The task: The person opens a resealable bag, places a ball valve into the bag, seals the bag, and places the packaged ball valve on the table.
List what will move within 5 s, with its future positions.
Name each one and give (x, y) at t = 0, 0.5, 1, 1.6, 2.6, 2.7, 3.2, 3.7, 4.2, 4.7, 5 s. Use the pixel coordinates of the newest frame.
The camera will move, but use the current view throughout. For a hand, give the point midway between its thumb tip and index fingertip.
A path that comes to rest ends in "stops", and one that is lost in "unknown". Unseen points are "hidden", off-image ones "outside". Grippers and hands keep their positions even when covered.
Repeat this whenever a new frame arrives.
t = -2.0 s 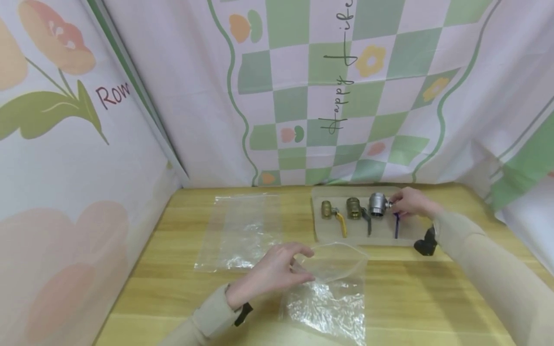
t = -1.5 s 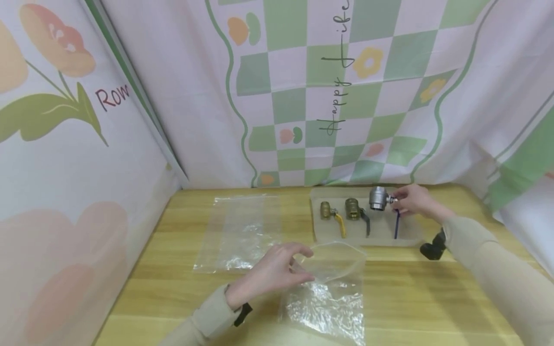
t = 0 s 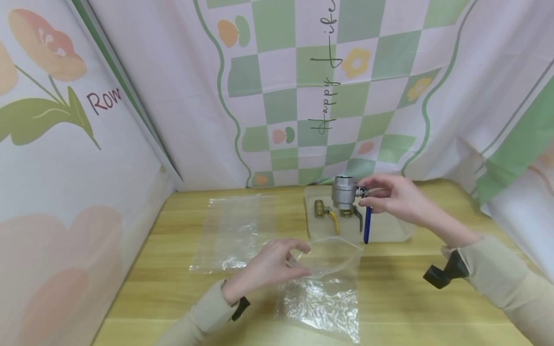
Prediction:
clear resealable plastic bag: (321, 287) (322, 289) (323, 288) (323, 285) (318, 285) (318, 284) (321, 285) (326, 287) (330, 289) (335, 293) (335, 293)
silver ball valve with blue handle: (351, 197) (337, 205) (328, 219) (325, 234) (322, 246) (322, 247) (321, 252) (320, 253) (320, 258) (319, 262) (320, 265)
right hand: (371, 195) (360, 203) (349, 218) (345, 230) (344, 242) (344, 243) (345, 245) (342, 244) (341, 249) (343, 256) (341, 258)

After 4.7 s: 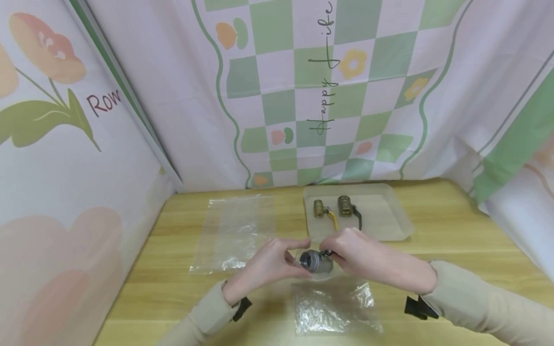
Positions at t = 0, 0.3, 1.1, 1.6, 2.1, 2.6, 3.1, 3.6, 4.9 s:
clear resealable plastic bag: (334, 291) (335, 292) (338, 302) (338, 304) (338, 300) (340, 299) (339, 298) (338, 298) (331, 283)
silver ball valve with blue handle: (319, 261) (319, 264) (317, 281) (315, 287) (324, 285) (324, 285) (324, 285) (324, 285) (319, 285)
left hand: (323, 259) (323, 260) (326, 263) (327, 264) (326, 264) (326, 266) (322, 263) (311, 253) (300, 247)
right hand: (342, 255) (340, 257) (331, 276) (330, 282) (342, 265) (361, 270) (376, 269) (376, 264) (379, 252)

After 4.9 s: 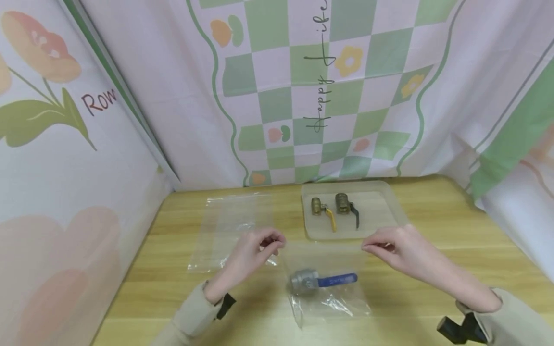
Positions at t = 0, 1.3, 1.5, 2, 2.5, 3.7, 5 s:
clear resealable plastic bag: (327, 280) (322, 259) (322, 258) (323, 258) (322, 259) (322, 260) (323, 264)
left hand: (296, 244) (288, 222) (288, 221) (297, 224) (297, 226) (311, 232) (319, 234)
right hand: (375, 248) (381, 227) (382, 228) (383, 229) (375, 227) (359, 227) (344, 235)

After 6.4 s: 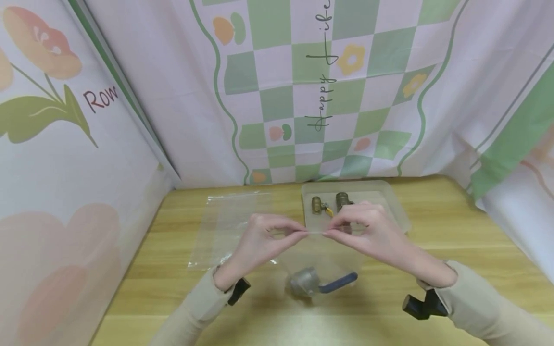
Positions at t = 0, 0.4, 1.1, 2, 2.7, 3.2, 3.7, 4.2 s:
clear resealable plastic bag: (323, 263) (322, 262) (320, 256) (321, 259) (318, 251) (313, 242) (314, 244) (316, 252)
left hand: (318, 234) (307, 233) (295, 222) (299, 222) (294, 216) (285, 209) (283, 208) (288, 209)
right hand: (337, 234) (348, 231) (367, 228) (362, 250) (352, 266) (351, 267) (354, 270) (365, 281)

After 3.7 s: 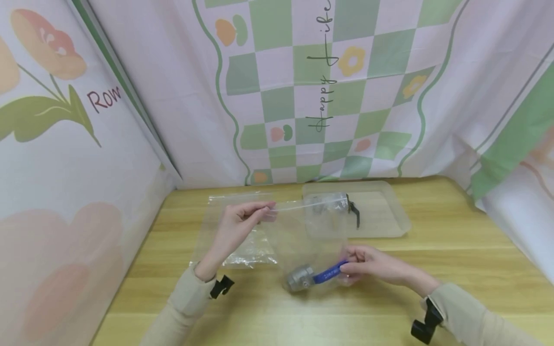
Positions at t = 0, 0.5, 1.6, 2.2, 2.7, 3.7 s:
clear resealable plastic bag: (314, 243) (317, 252) (313, 248) (315, 248) (326, 255) (358, 261)
silver ball valve with blue handle: (310, 276) (318, 292) (314, 289) (316, 288) (326, 294) (356, 298)
left hand: (284, 208) (289, 209) (287, 202) (286, 204) (292, 209) (262, 234)
right hand: (355, 269) (365, 281) (355, 270) (356, 268) (369, 274) (404, 285)

